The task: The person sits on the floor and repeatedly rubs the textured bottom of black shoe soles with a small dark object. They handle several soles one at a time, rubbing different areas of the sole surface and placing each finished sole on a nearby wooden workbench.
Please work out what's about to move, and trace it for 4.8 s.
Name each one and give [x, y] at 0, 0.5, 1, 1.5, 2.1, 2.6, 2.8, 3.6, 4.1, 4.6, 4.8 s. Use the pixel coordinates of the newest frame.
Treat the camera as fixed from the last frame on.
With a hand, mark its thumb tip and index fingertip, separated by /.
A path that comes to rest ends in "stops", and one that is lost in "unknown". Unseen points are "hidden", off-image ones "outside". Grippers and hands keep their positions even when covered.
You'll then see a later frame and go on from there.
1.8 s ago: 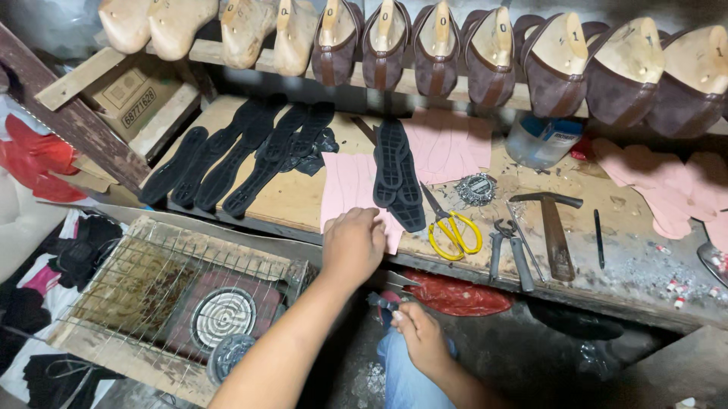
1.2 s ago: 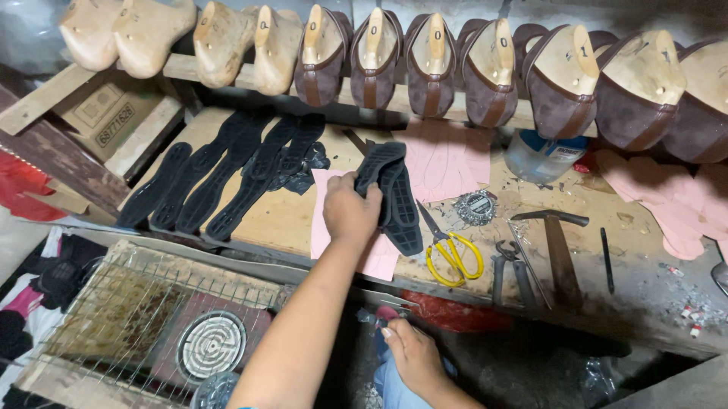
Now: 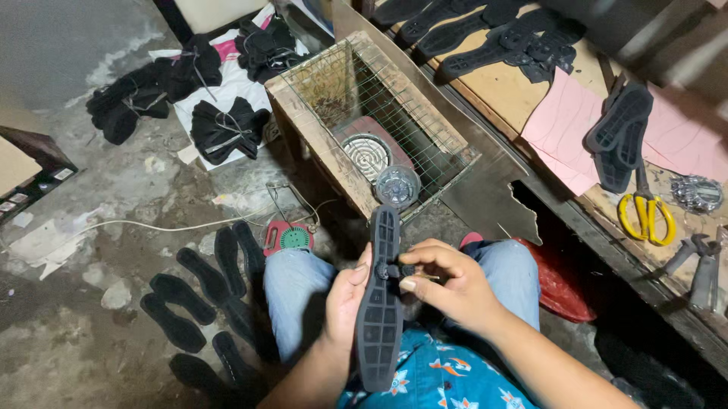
small dark dauber brush: [394, 272] [397, 186] [395, 187] [397, 194] [412, 206] [403, 186] [401, 187] [434, 193] [447, 206] [444, 211] [433, 220]
black rubber shoe sole: [381, 298] [337, 291] [337, 282] [358, 270] [380, 286] [353, 277] [349, 278] [389, 255] [401, 277] [406, 282] [407, 274]
left hand: [364, 268]/[390, 234] [318, 277]/[343, 233] [318, 275]/[346, 225] [338, 269]/[365, 216] [360, 282]/[387, 225] [332, 280]/[357, 225] [330, 283]/[354, 229] [363, 254]/[396, 198] [373, 272]/[411, 216] [374, 279]/[420, 224] [378, 273]/[416, 220]
right hand: [410, 288]/[405, 269] [408, 187]/[407, 176] [397, 188]/[400, 179] [422, 201]/[417, 184] [424, 224]/[426, 206] [408, 187]/[411, 177] [401, 187]/[405, 177] [458, 200]/[451, 187] [474, 213]/[468, 201] [464, 222]/[459, 206] [455, 232]/[451, 217]

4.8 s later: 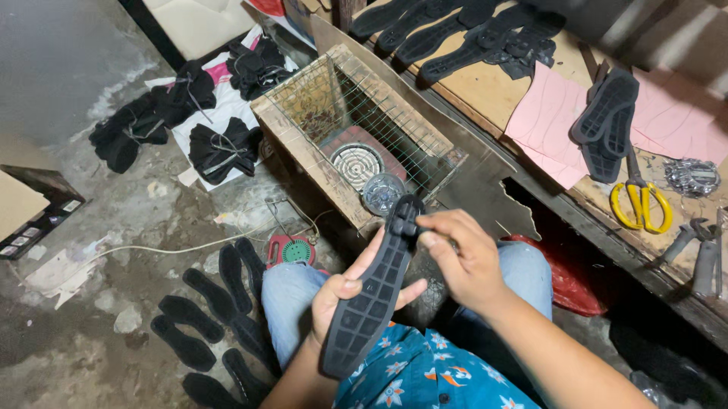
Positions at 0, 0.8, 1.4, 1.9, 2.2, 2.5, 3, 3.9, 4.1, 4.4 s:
small dark dauber brush: [406, 228] [406, 235] [390, 269] [373, 293] [377, 292] [399, 259] [398, 264] [406, 237] [398, 193] [383, 194]
black rubber shoe sole: [378, 285] [399, 248] [396, 224] [384, 212] [376, 204] [375, 205] [382, 219] [362, 255] [331, 261] [316, 268]
left hand: [351, 285]/[392, 229] [347, 218]/[408, 191] [344, 194]/[393, 166] [326, 186]/[372, 151] [315, 181]/[362, 145] [313, 183]/[367, 148] [316, 195]/[380, 159] [301, 226]/[369, 201] [285, 235]/[335, 202] [265, 247]/[316, 213]
right hand: [428, 239]/[423, 224] [426, 253]/[422, 236] [406, 288]/[402, 269] [396, 310]/[392, 290] [404, 309]/[398, 291] [415, 286]/[412, 267] [422, 280]/[418, 262] [427, 255]/[424, 237] [413, 198]/[413, 186] [388, 195]/[389, 186]

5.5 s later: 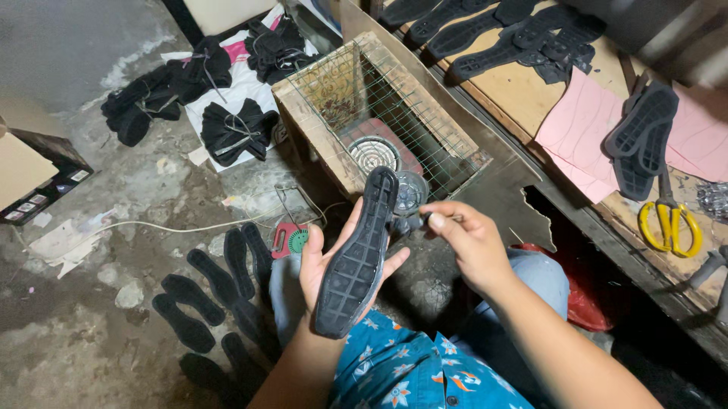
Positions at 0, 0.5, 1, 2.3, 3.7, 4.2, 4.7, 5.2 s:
small dark dauber brush: [409, 223] [409, 237] [397, 285] [400, 296] [396, 292] [412, 266] [422, 257] [445, 239]
black rubber shoe sole: [361, 253] [376, 249] [393, 221] [404, 234] [418, 248] [420, 248] [412, 266] [410, 284]
left hand: [306, 226]/[370, 196] [318, 220]/[386, 192] [333, 191]/[399, 165] [355, 202]/[409, 175] [360, 213]/[430, 195] [368, 218]/[434, 197] [357, 228]/[430, 207] [350, 245]/[434, 226]
right hand: [437, 221]/[426, 212] [435, 241]/[424, 230] [427, 292]/[419, 276] [418, 301]/[413, 280] [419, 302]/[417, 282] [423, 288]/[425, 267] [441, 271]/[442, 253] [466, 248]/[465, 231]

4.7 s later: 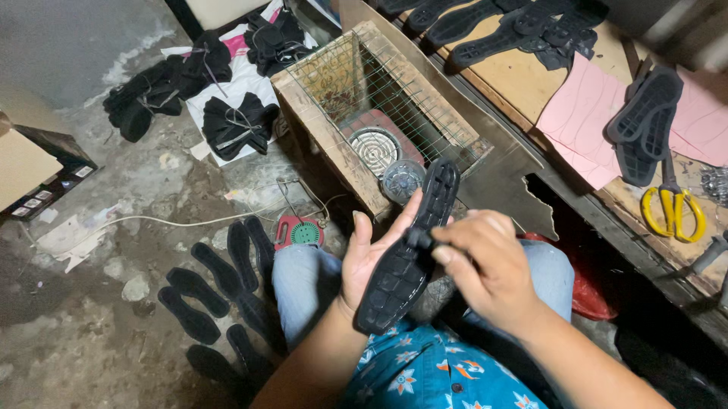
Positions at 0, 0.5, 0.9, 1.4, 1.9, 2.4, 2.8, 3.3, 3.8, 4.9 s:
small dark dauber brush: [420, 240] [443, 221] [466, 195] [461, 202] [467, 215] [471, 217] [454, 240] [431, 279] [458, 237] [417, 272]
black rubber shoe sole: [409, 250] [407, 267] [408, 275] [400, 277] [393, 275] [391, 277] [396, 264] [414, 219] [424, 228] [424, 196]
left hand: [355, 212]/[427, 192] [347, 228]/[432, 210] [342, 240]/[432, 223] [341, 249]/[425, 225] [344, 260]/[418, 225] [336, 253]/[419, 224] [334, 236]/[419, 211] [344, 188]/[428, 166] [360, 194]/[444, 177] [373, 164]/[432, 143]
right hand: [438, 254]/[440, 236] [463, 230]/[462, 213] [480, 212]/[482, 197] [489, 209]/[489, 195] [492, 213]/[488, 206] [507, 214]/[498, 204] [481, 244]/[470, 232] [461, 281]/[449, 267] [493, 235]/[485, 219] [449, 283]/[439, 263]

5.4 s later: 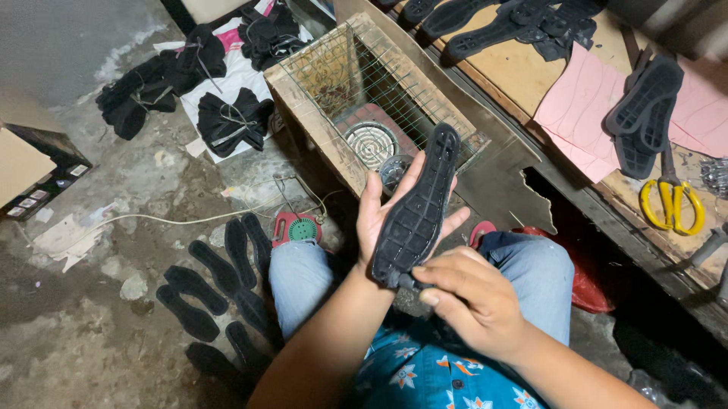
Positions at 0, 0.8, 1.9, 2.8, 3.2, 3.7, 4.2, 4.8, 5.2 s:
small dark dauber brush: [402, 281] [494, 192] [540, 228] [526, 226] [534, 229] [529, 230] [485, 227] [450, 242] [441, 227]
black rubber shoe sole: [420, 207] [426, 252] [519, 102] [513, 79] stops
black rubber shoe sole: [643, 97] [643, 97] [643, 97] [643, 97] [652, 88] [429, 223] [394, 294] [399, 312] [388, 308]
left hand: [366, 174]/[430, 152] [388, 206]/[459, 191] [521, 105]/[542, 80] [637, 123]/[635, 93] [679, 103]/[675, 70] [436, 143]/[456, 152] [403, 276]/[425, 236] [405, 309]/[431, 240] [387, 303]/[407, 237]
right hand: [431, 285]/[425, 264] [522, 207]/[517, 193] [559, 229]/[543, 225] [553, 224]/[538, 221] [554, 223]/[545, 222] [553, 225]/[538, 222] [516, 230]/[499, 222] [466, 261]/[464, 239] [465, 236]/[459, 218]

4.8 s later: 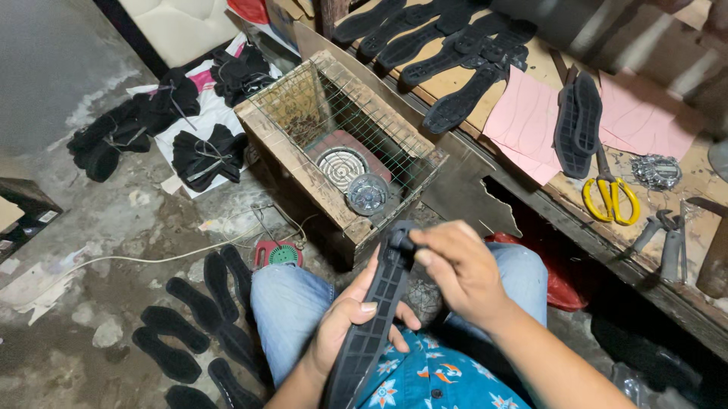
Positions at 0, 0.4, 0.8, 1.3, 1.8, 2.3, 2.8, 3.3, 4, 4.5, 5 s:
small dark dauber brush: [404, 241] [398, 230] [371, 196] [368, 194] [372, 198] [373, 218] [373, 210] [350, 254] [341, 277] [342, 289] [332, 284]
black rubber shoe sole: [373, 318] [362, 316] [316, 314] [317, 308] [330, 289] [335, 284] [343, 297] [345, 289] [362, 254] [363, 233] [361, 213]
left hand: [369, 307]/[392, 244] [354, 304]/[371, 244] [285, 302]/[316, 248] [286, 303]/[310, 244] [305, 279]/[323, 226] [310, 274]/[334, 216] [320, 285]/[351, 226] [312, 272]/[348, 219] [294, 222]/[356, 194] [298, 216]/[352, 186] [291, 202]/[342, 167]
right hand: [420, 257]/[416, 237] [420, 236]/[413, 220] [377, 194]/[378, 185] [374, 191]/[375, 181] [389, 195]/[389, 185] [394, 220]/[383, 213] [395, 216]/[385, 206] [372, 254]/[363, 241] [366, 282]/[356, 265] [366, 293]/[353, 277] [359, 310]/[348, 290]

